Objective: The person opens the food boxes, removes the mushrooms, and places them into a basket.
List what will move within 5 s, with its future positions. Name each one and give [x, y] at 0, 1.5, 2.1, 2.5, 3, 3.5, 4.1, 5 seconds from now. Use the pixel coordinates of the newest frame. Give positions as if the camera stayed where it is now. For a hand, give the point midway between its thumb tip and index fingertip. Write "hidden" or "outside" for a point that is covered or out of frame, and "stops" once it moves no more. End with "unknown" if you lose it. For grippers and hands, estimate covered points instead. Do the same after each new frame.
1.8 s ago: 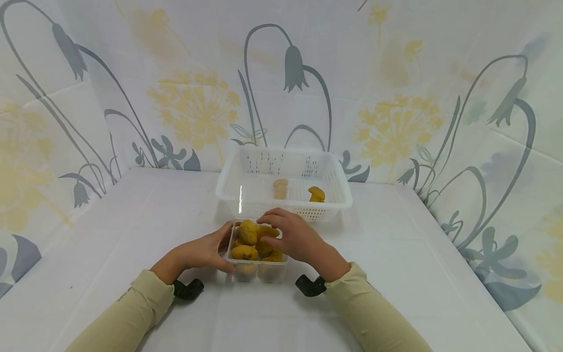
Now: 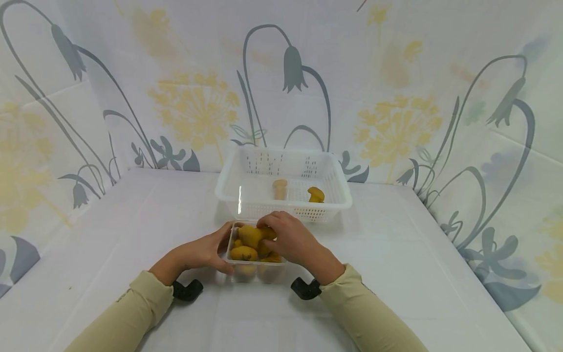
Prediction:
yellow mushroom with round cap: [255, 236] [291, 189] [303, 182] [308, 181] [310, 182] [305, 188] hidden hidden
right hand: [262, 235] [297, 193] [309, 186] [312, 186] [315, 185] [314, 191] [312, 197] [284, 208]

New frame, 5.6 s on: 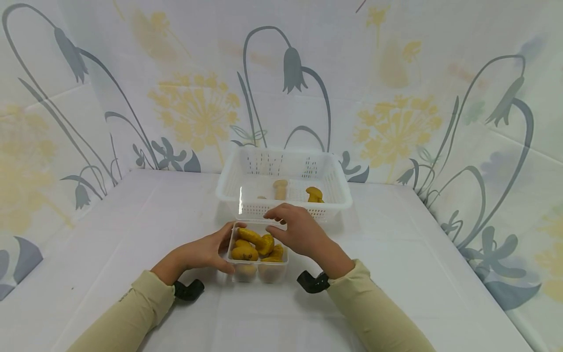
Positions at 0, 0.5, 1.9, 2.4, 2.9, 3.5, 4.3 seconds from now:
yellow mushroom: [245, 253] [245, 253] [244, 253] [248, 253] [256, 251] [267, 240] [293, 213]
right hand: [268, 223] [256, 236] [248, 250] [252, 250] [262, 245] [279, 232] [304, 212]

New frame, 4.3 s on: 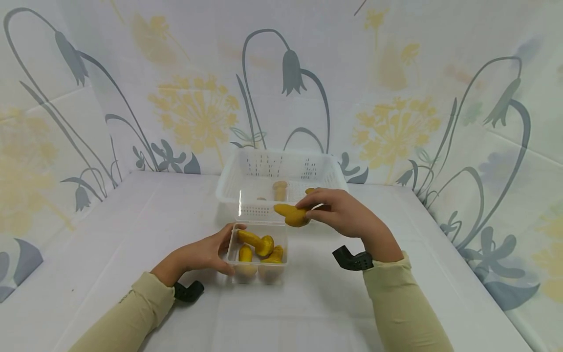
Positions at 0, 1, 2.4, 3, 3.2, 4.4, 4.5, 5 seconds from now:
yellow mushroom: [292, 214] [318, 196] [325, 194] [328, 201] stops
right hand: [303, 213] [327, 194] [332, 193] [330, 194] [328, 194] [294, 210] [291, 212] [281, 223]

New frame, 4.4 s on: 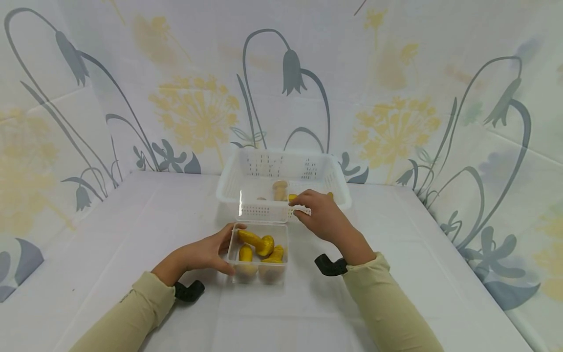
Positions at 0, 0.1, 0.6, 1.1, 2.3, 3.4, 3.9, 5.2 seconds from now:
right hand: [294, 210] [291, 212] [281, 223] [271, 236] [267, 250] stops

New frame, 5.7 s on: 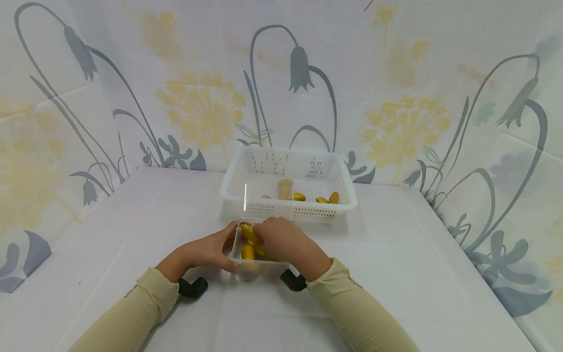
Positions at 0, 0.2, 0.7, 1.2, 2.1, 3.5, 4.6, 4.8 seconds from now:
yellow mushroom with long stem: [251, 234] [248, 233] [251, 228] [259, 224] [292, 199] [314, 191] hidden hidden
right hand: [261, 242] [257, 247] [253, 240] [262, 223] [294, 200] [317, 191] stops

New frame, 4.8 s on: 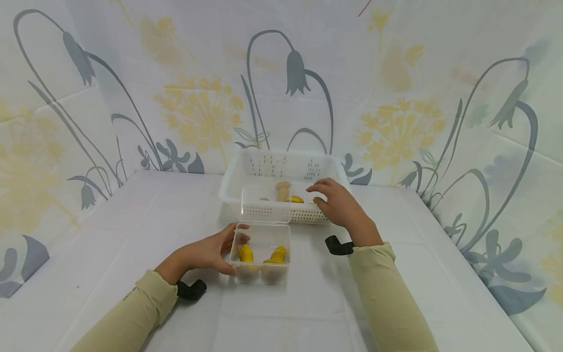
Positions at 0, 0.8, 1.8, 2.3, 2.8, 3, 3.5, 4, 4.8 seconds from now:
right hand: [313, 195] [277, 213] [255, 244] [253, 254] [256, 260] [256, 263] [257, 265] [258, 260] [260, 254]

